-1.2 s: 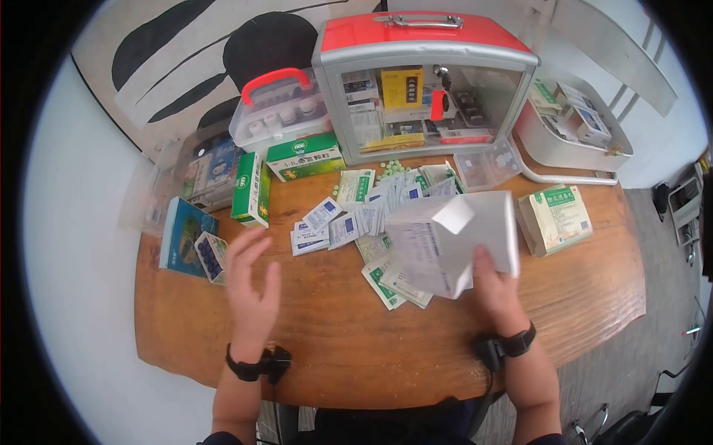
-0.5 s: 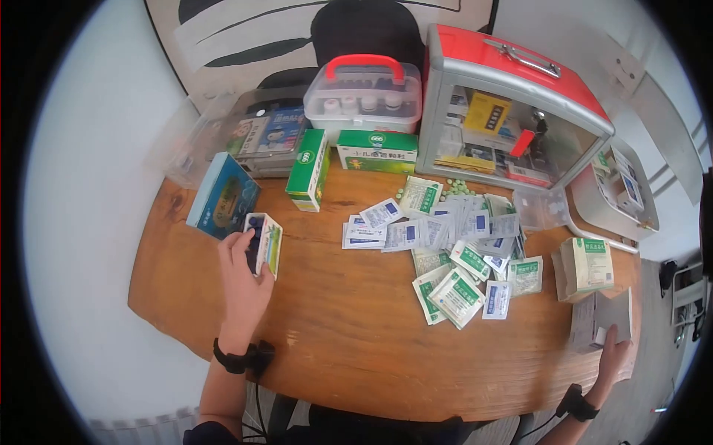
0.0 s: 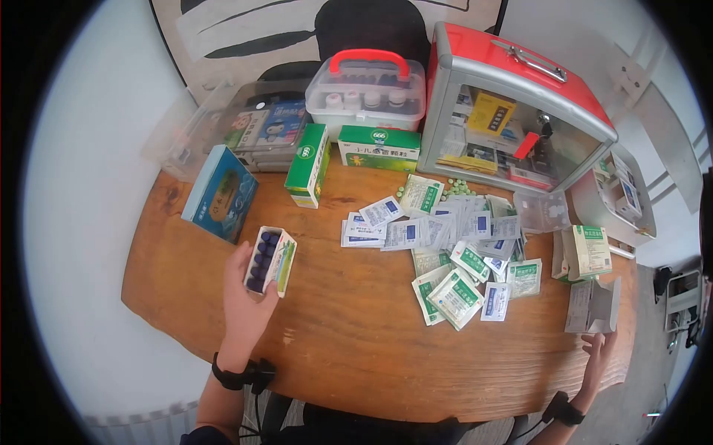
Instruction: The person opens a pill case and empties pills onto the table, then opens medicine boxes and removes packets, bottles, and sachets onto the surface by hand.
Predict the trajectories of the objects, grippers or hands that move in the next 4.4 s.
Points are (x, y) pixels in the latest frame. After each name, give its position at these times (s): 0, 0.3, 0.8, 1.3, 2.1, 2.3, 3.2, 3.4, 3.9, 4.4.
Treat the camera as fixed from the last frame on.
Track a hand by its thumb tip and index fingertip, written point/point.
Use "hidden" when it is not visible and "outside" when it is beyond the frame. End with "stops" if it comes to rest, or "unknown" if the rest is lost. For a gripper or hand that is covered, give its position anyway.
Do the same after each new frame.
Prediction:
small white and green vial box: (272, 261) (315, 269) hidden hidden hidden hidden (481, 242) (437, 214) (372, 203) (372, 203)
bunch of dark medicine vials: (263, 259) (310, 259) hidden hidden (482, 197) (473, 200) (458, 194) stops
left hand: (270, 286)/(250, 248) (301, 285)/(267, 240) (421, 205)/(436, 173) (459, 211)/(485, 197) (471, 198)/(478, 195) (478, 191)/(482, 190) (453, 206)/(475, 188) (401, 196)/(414, 172) (292, 229)/(290, 208) (193, 211)/(167, 202)
right hand: (602, 333)/(612, 320) (585, 360)/(588, 351) (449, 328)/(460, 296) (457, 324)/(460, 301) (457, 324)/(457, 307) (457, 324)/(456, 309) stops

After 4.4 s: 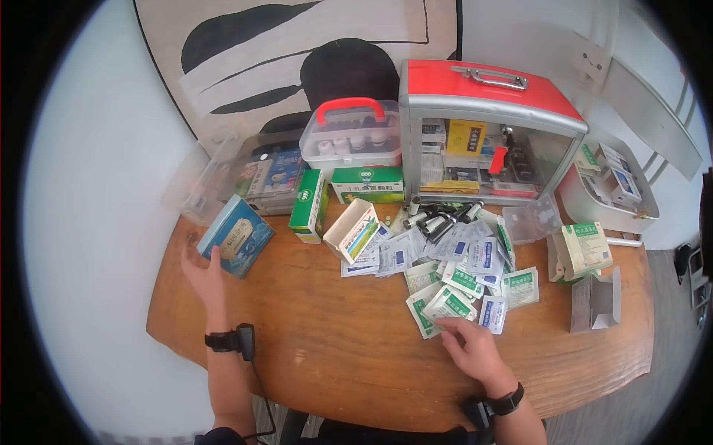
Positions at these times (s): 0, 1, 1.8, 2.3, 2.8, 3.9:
blue medicine box: (236, 236) (397, 365) (425, 308) (398, 224) (392, 182) (428, 307)
bunch of blue stick sachets: hidden hidden hidden (447, 231) (464, 230) (464, 230)
left hand: (212, 250)/(189, 243) (401, 356)/(410, 305) (379, 301)/(388, 283) (355, 224)/(352, 205) (355, 194)/(336, 171) (367, 286)/(390, 291)
right hand: (444, 334)/(442, 321) (434, 374)/(432, 337) (478, 320)/(454, 309) (454, 332)/(435, 325) (441, 343)/(425, 333) (451, 341)/(433, 330)

